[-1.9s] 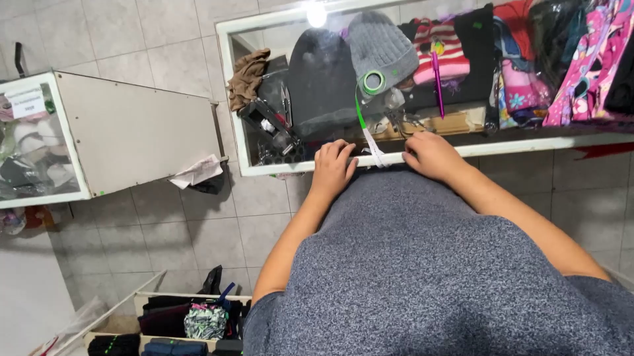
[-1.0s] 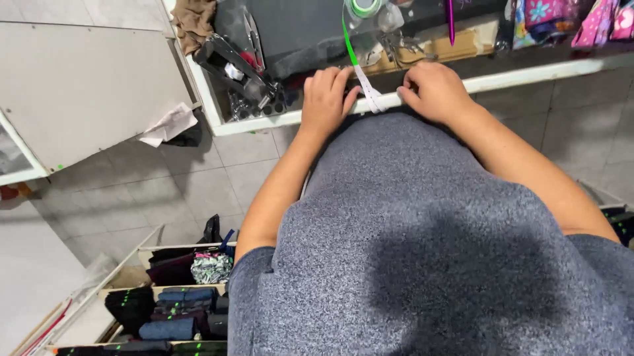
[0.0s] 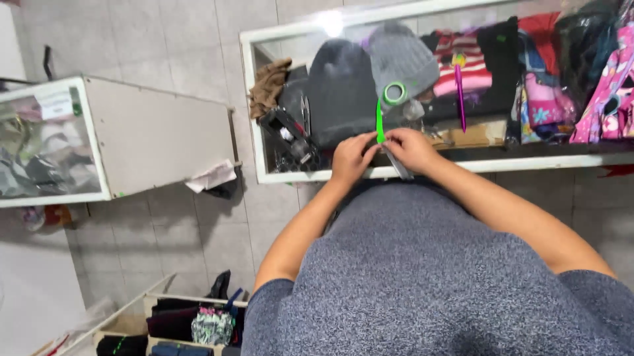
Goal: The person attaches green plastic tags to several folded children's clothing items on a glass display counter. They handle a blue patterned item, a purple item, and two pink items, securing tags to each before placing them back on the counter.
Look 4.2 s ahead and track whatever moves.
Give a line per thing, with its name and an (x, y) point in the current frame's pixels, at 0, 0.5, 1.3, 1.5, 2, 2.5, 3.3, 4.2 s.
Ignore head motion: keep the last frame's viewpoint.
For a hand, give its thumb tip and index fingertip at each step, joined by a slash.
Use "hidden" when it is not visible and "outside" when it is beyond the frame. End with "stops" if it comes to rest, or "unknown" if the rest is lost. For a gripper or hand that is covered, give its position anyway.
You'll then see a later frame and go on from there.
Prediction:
roll of green labels with backing strip: (393, 94) (387, 124) (393, 101) (393, 102) (395, 100) (396, 97) stops
small green sticker tag: hidden hidden hidden hidden hidden (389, 141) hidden (390, 154)
left hand: (380, 146)/(378, 131) (384, 144)/(383, 134) (387, 144)/(386, 130) (386, 144)/(384, 135) (382, 146)/(386, 137) (384, 145)/(384, 138) (379, 141)/(378, 138) (390, 156)/(388, 152)
right hand: (385, 143)/(383, 136) (390, 141)/(387, 141) (390, 143)/(388, 142) (392, 144)/(386, 142) (389, 145)/(387, 144) (390, 144)/(388, 144) (393, 140)/(398, 133) (391, 150)/(390, 152)

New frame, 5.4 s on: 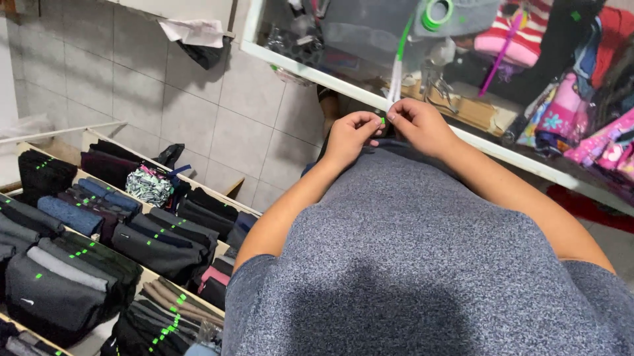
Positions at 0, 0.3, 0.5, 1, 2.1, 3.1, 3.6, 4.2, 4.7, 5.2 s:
small green sticker tag: (382, 121) (325, 87) (301, 67) hidden (301, 67) (290, 56) (283, 52) stops
left hand: (379, 122)/(381, 120) (321, 88)/(324, 86) (297, 71)/(300, 73) (293, 61)/(297, 64) (297, 66)/(299, 67) (286, 55)/(293, 59) (279, 52)/(289, 57) stops
right hand: (391, 117)/(391, 119) (341, 67)/(340, 67) (314, 31)/(316, 36) (307, 25)/(307, 36) (311, 49)/(313, 59) (295, 56)/(298, 56) (287, 53)/(293, 49) stops

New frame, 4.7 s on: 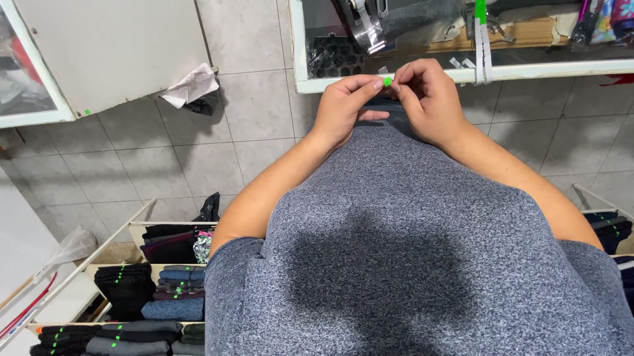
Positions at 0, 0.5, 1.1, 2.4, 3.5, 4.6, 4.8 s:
small green sticker tag: (387, 81) (388, 81) (388, 82) (596, 98) outside outside outside
left hand: (379, 83)/(388, 81) (380, 84)/(387, 82) (382, 83)/(388, 83) (591, 98)/(583, 95) outside outside outside
right hand: (395, 84)/(403, 78) (396, 84)/(402, 80) (396, 85)/(403, 79) (610, 99)/(603, 99) outside outside outside

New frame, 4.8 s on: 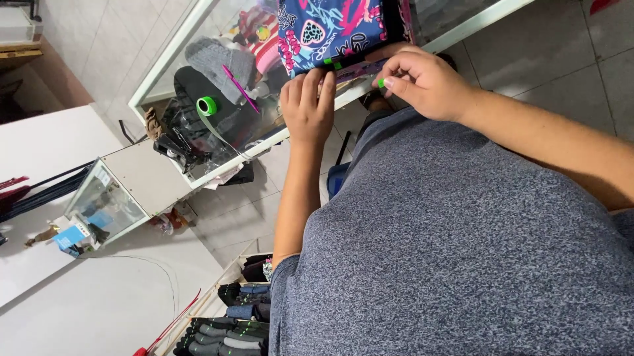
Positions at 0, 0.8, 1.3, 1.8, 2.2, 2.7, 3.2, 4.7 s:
small green sticker tag: (381, 83) (380, 83) (381, 83) (381, 84) (381, 84) (379, 84) (371, 85) (341, 73)
folded blue graffiti-patterned garment: (332, 32) (332, 32) (332, 32) (332, 32) (332, 32) (333, 29) (337, 17) (341, 6)
folded black garment: (392, 25) (392, 25) (392, 25) (392, 25) (392, 25) (392, 25) (392, 25) (376, 42)
left hand: (323, 75)/(329, 74) (339, 73)/(334, 71) (343, 70)/(336, 68) (341, 66)/(333, 67) (337, 66)/(333, 77) (324, 70)/(323, 80) (332, 61)/(323, 39) (326, 65)/(314, 34)
right hand: (387, 80)/(383, 84) (386, 81)/(383, 82) (387, 82)/(384, 81) (386, 83)/(383, 82) (387, 83)/(385, 82) (384, 83)/(381, 81) (379, 85)/(375, 81) (346, 73)/(350, 76)

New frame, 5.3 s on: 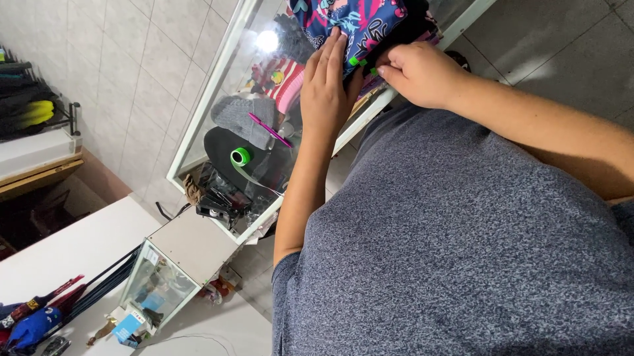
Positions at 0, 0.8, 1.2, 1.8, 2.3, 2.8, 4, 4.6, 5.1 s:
folded black garment: (408, 27) (412, 30) (413, 29) (418, 31) (417, 30) (412, 31) (407, 26) (408, 14) (413, 12)
left hand: (360, 66)/(344, 39) (355, 76)/(351, 75) (375, 75)/(359, 72) (374, 75)/(365, 73) (372, 72)/(364, 72) (368, 73)/(358, 74) (364, 72)/(352, 74) (360, 73)/(352, 75) (357, 78)/(354, 84)
right hand: (379, 68)/(402, 78) (381, 68)/(395, 80) (381, 66)/(395, 79) (381, 69)/(396, 83) (389, 70)/(383, 84) (386, 73)/(399, 81) (381, 51)/(387, 56) (374, 57)/(382, 58) (376, 63)/(380, 61)

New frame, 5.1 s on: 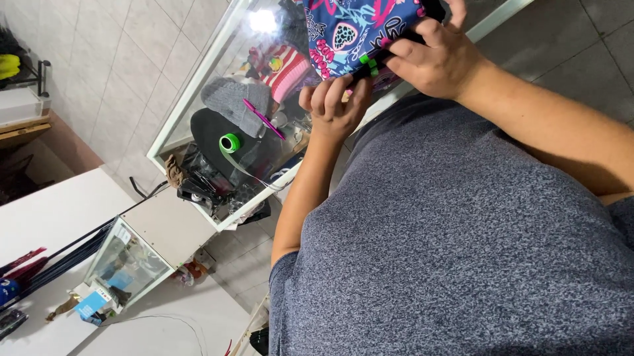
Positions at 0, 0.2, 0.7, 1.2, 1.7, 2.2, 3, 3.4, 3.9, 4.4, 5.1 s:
folded black garment: (430, 14) (429, 13) (429, 12) (429, 12) (428, 10) (407, 33) (428, 11) stops
left hand: (366, 75)/(364, 81) (362, 90)/(361, 78) (373, 64)/(365, 58) (371, 62)/(364, 59) (371, 61)/(363, 58) (365, 93)/(365, 89) (380, 76)/(374, 67) (373, 78)/(373, 70) (378, 72)/(369, 71) (373, 71)/(369, 73) (373, 77)/(369, 78)

